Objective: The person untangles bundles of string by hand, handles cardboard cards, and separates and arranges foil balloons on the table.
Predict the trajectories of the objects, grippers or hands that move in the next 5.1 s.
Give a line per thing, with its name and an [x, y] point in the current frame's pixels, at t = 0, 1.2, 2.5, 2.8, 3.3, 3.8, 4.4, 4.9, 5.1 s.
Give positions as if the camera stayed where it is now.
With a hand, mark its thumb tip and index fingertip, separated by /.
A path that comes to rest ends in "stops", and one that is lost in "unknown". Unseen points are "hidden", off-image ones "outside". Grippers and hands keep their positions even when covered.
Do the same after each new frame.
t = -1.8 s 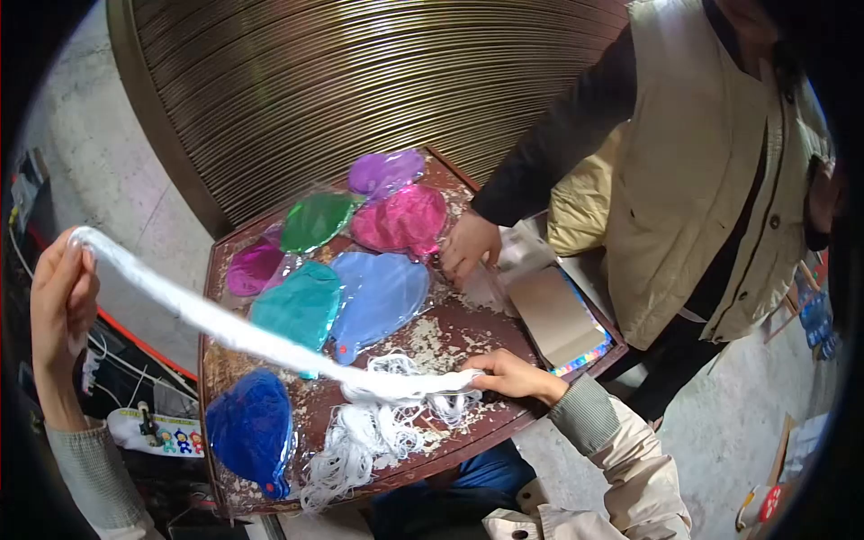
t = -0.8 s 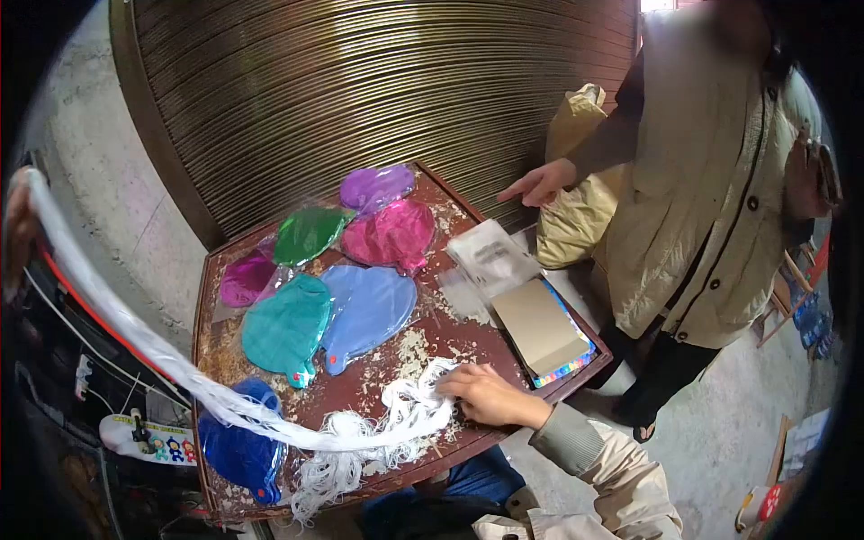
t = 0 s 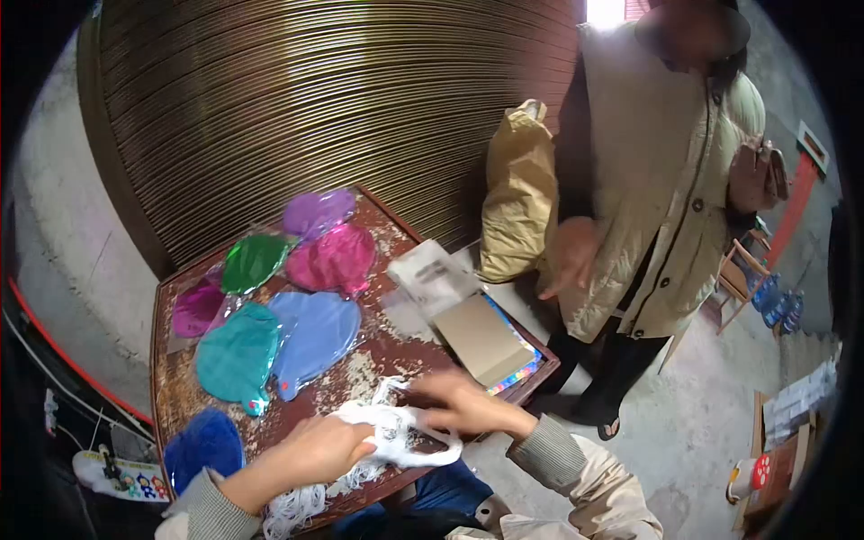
bundle of white string: [381, 432] [361, 414] stops
stack of plain brown cardboard cards: [483, 340] [501, 344] [581, 320] [580, 323] [573, 318] [535, 319] [551, 314] [584, 315] [553, 333]
stack of blue printed cards with brown backs: [513, 373] [469, 336] [495, 332] [506, 332] [498, 333] [484, 345] [489, 340] [507, 356] [500, 350]
left hand: [362, 448]/[353, 445] [476, 376]/[467, 368] [502, 377]/[500, 361] [461, 303]/[464, 295] [503, 371]/[502, 356] [463, 350]/[457, 355] [482, 355]/[471, 340] [489, 356]/[496, 348] [478, 359]/[486, 342]
right hand: [425, 412]/[416, 390] [530, 366]/[546, 346] [600, 355]/[594, 347] [600, 357]/[594, 349] [593, 353]/[587, 345] [560, 345]/[553, 340] [570, 347]/[561, 340] [595, 349]/[587, 341] [578, 360]/[570, 354]

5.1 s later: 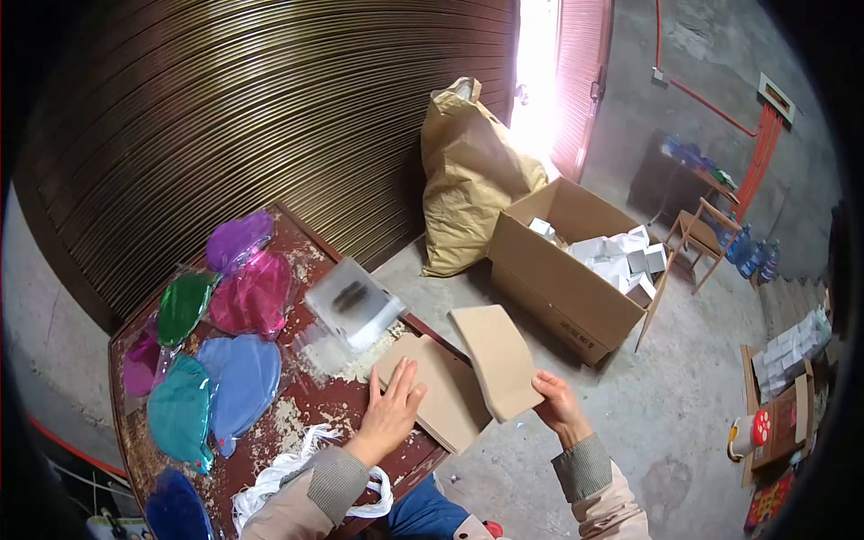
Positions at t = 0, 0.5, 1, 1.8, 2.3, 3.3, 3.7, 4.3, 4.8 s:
stack of plain brown cardboard cards: [498, 359] [463, 359] [431, 361] [441, 362] [502, 337] [530, 336] [540, 335] [521, 340] [513, 335]
stack of blue printed cards with brown backs: [435, 389] [403, 374] [403, 396] [405, 386] [415, 371] [413, 360] [405, 350] [411, 386] [431, 338]
left hand: [412, 400]/[417, 381] [432, 424]/[402, 395] [425, 428]/[397, 391] [423, 409]/[410, 404] [411, 409]/[394, 389] [386, 391]/[379, 366] [381, 370]/[383, 343] [392, 398]/[397, 377] [411, 340]/[414, 318]
right hand: [536, 382]/[526, 375] [504, 385]/[497, 379] [484, 363]/[478, 362] [487, 361]/[479, 364] [532, 362]/[519, 356] [553, 371]/[542, 361] [561, 370]/[552, 360] [549, 362]/[539, 355] [542, 355]/[531, 349]

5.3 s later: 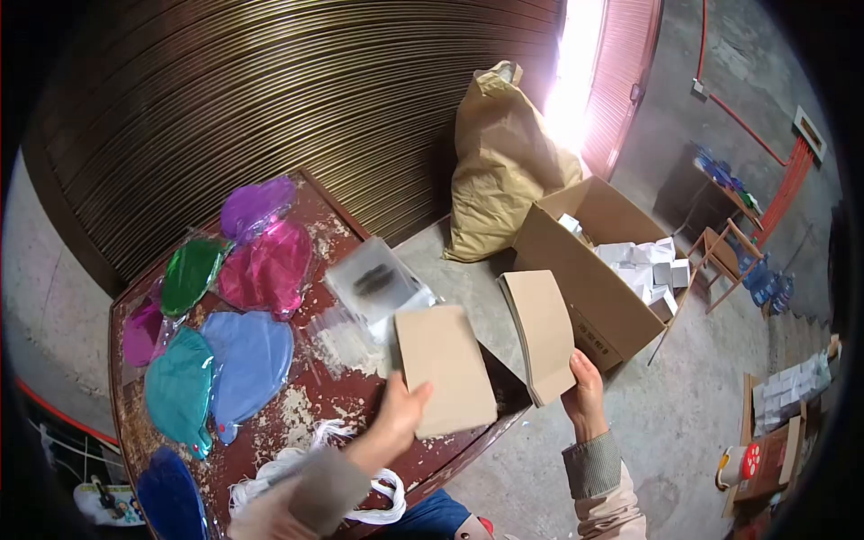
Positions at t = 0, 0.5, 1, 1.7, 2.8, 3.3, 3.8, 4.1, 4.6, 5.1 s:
bundle of white string: [283, 472] [283, 472] [283, 472] [283, 472] [289, 491] [303, 488] [294, 492] [288, 496] [271, 498] [268, 495]
stack of plain brown cardboard cards: [541, 335] [532, 338] [462, 359] [445, 375] [438, 386] stops
stack of blue printed cards with brown backs: [444, 369] [444, 374] [426, 392] [419, 408] stops
left hand: [428, 391]/[416, 377] [443, 406]/[436, 397] [429, 427]/[417, 406] [438, 436]/[425, 409] outside/[272, 537] outside/[351, 531] [340, 531]/[347, 517] [324, 531]/[324, 519] [292, 528]/[286, 511] [285, 529]/[276, 510]
right hand: [571, 357]/[562, 349] [566, 359]/[556, 350] [519, 362]/[508, 359] [501, 382]/[498, 371] [362, 514]/[362, 511] [369, 515]/[371, 513] [351, 514]/[352, 517] [340, 520]/[340, 520] [298, 520]/[295, 519] [300, 528]/[296, 521]

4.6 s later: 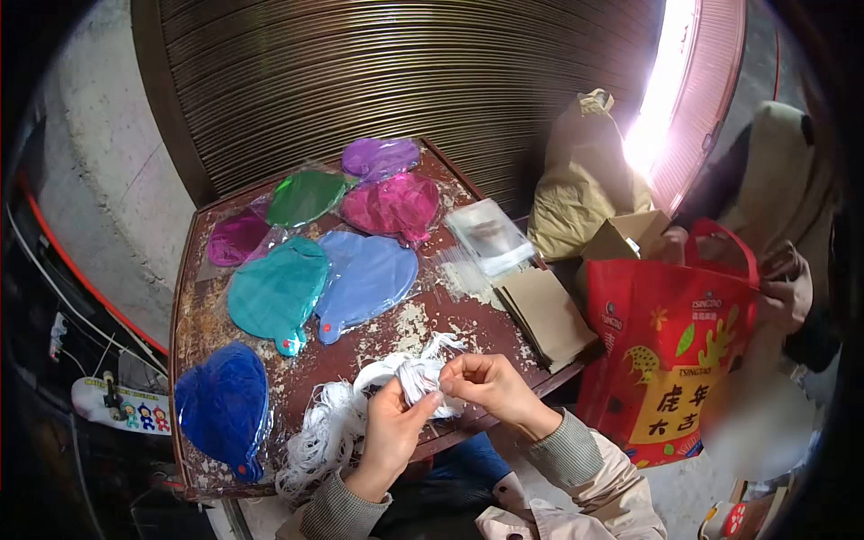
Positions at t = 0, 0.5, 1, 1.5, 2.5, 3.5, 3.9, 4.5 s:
bundle of white string: [378, 391] [376, 387] [377, 386] [378, 386] [291, 403] [356, 402] [346, 409] [388, 397]
single white string: hidden hidden hidden [454, 361] [437, 261] [656, 379] [584, 407] [453, 436]
left hand: [434, 397]/[433, 379] [428, 396]/[423, 378] [428, 403]/[422, 387] [416, 395]/[420, 379] [144, 303]/[151, 308] [302, 355]/[308, 360] [301, 338]/[307, 343] [381, 317]/[388, 329]
right hand: [446, 386]/[441, 386] [443, 397]/[440, 390] [446, 402]/[441, 398] [458, 359]/[455, 363] [546, 257]/[537, 254] [634, 398]/[628, 394] [537, 489]/[533, 489] [470, 418]/[461, 424]

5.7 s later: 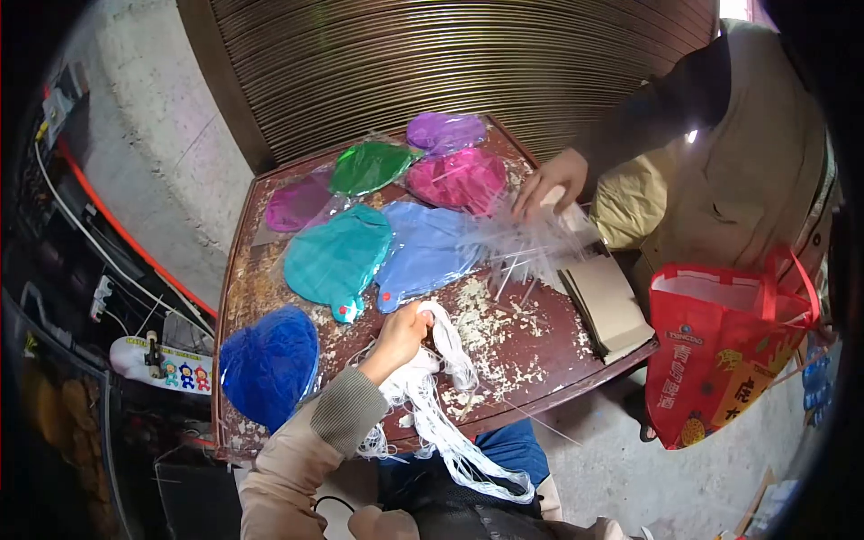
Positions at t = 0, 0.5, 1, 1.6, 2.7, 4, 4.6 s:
bundle of white string: [419, 389] [429, 408] [528, 511] stops
single white string: [533, 418] [579, 414] [681, 390] [746, 276] hidden [761, 294] [718, 318]
left hand: [421, 316]/[425, 325] [470, 316]/[466, 316] [588, 275]/[600, 255] [716, 171]/[688, 156] unknown
right hand: [561, 464]/[558, 462] [644, 470]/[637, 468] [567, 213]/[541, 205] [755, 157]/[749, 153] unknown

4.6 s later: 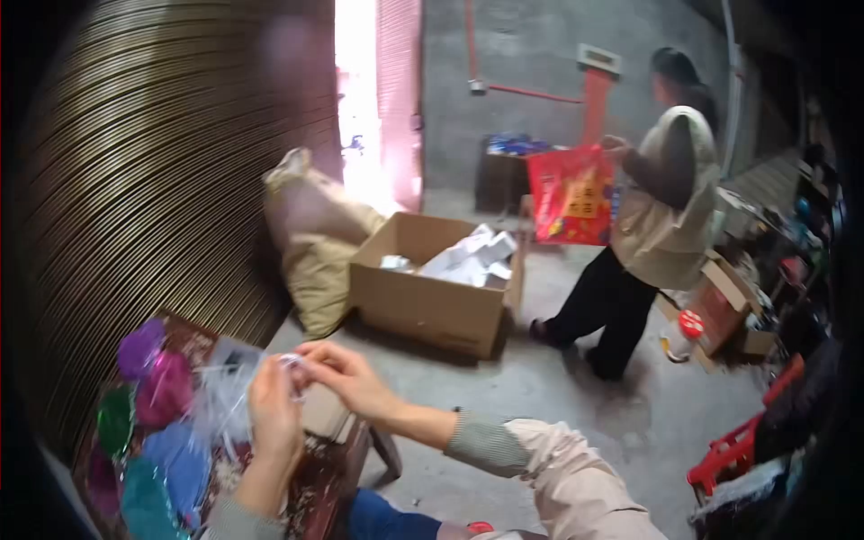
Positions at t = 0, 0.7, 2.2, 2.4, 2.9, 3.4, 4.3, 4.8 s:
single white string: [292, 367] [319, 387] [289, 384] [284, 376] [279, 368] [273, 395] [285, 422] [274, 422]
left hand: [293, 366]/[303, 358] [310, 388]/[315, 386] [298, 398]/[310, 413] [293, 384]/[308, 393] [298, 384]/[310, 398] [259, 379]/[273, 376] [275, 403]/[295, 403] [255, 404]/[265, 399]
right hand: [312, 362]/[309, 370] [320, 405]/[316, 401] [303, 382]/[306, 383] [299, 376]/[300, 377] [284, 368]/[281, 371] [284, 401]/[278, 397] [288, 400]/[293, 406] [288, 416]/[286, 416]

